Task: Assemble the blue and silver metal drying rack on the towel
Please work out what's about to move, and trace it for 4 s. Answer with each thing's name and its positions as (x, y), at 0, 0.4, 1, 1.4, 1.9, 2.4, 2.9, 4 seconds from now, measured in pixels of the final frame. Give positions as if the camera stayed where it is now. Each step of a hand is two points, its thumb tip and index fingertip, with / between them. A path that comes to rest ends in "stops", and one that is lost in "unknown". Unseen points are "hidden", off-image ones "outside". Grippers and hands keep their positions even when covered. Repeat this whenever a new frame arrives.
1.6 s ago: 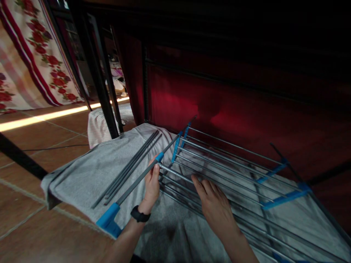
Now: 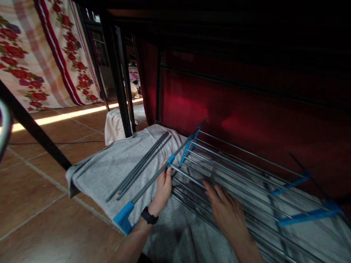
right hand: (211, 195)/(204, 182) (210, 195)/(203, 183) (210, 194)/(203, 182) (209, 195)/(209, 188) (210, 196)/(210, 188) (223, 204)/(228, 206) (224, 208)/(229, 199) (237, 210)/(240, 215)

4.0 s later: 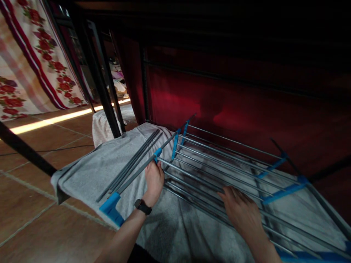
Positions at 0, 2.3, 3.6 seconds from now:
blue and silver drying rack: (211, 181) (213, 172) (214, 170)
left hand: (159, 163)/(159, 161) (168, 148)/(163, 149) (169, 147)/(166, 149)
right hand: (221, 194)/(224, 198) (329, 227)/(333, 228) (315, 219)/(318, 220)

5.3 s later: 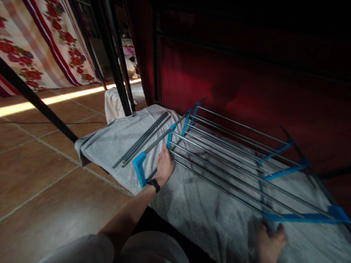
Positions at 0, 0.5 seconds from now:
left hand: (168, 158)/(165, 144) (172, 168)/(173, 155)
right hand: (260, 222)/(273, 221) (237, 231)/(231, 223)

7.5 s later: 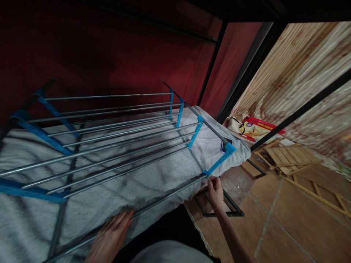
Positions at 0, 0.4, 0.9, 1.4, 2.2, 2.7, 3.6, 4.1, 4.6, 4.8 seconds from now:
blue and silver drying rack: (134, 144) (137, 146) (130, 155) (130, 155) (129, 152) (130, 151) (134, 150) (135, 151) (136, 144) (136, 144)
grey metal rod: (147, 207) (147, 208) (155, 205) (153, 208) (151, 208) (153, 210) (159, 208) (157, 206) (148, 206) (151, 204)
left hand: (128, 223)/(133, 213) (128, 224)/(136, 212) (133, 225)/(141, 213) (138, 222)/(141, 214) outside outside outside/(68, 260) outside unknown

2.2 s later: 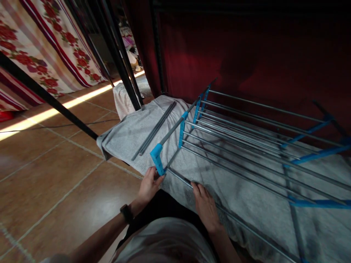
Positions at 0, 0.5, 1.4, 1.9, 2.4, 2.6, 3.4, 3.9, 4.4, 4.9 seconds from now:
grey metal rod: (215, 205) (214, 207) (221, 213) (219, 208) (216, 201) (215, 201) stops
right hand: (200, 197)/(191, 184) (197, 198)/(190, 189) (196, 200)/(190, 191) (193, 197)/(189, 188) (260, 236)/(257, 225) outside outside outside outside outside

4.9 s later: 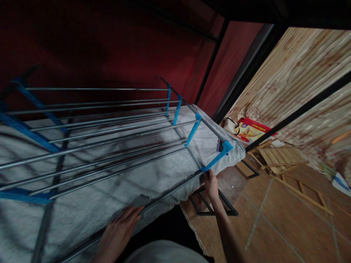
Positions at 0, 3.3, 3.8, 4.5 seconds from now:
blue and silver drying rack: (129, 143) (131, 150) (128, 148) (126, 148)
left hand: (137, 217)/(145, 209) (128, 228)/(124, 230) (126, 225)/(126, 227) (126, 221)/(127, 221)

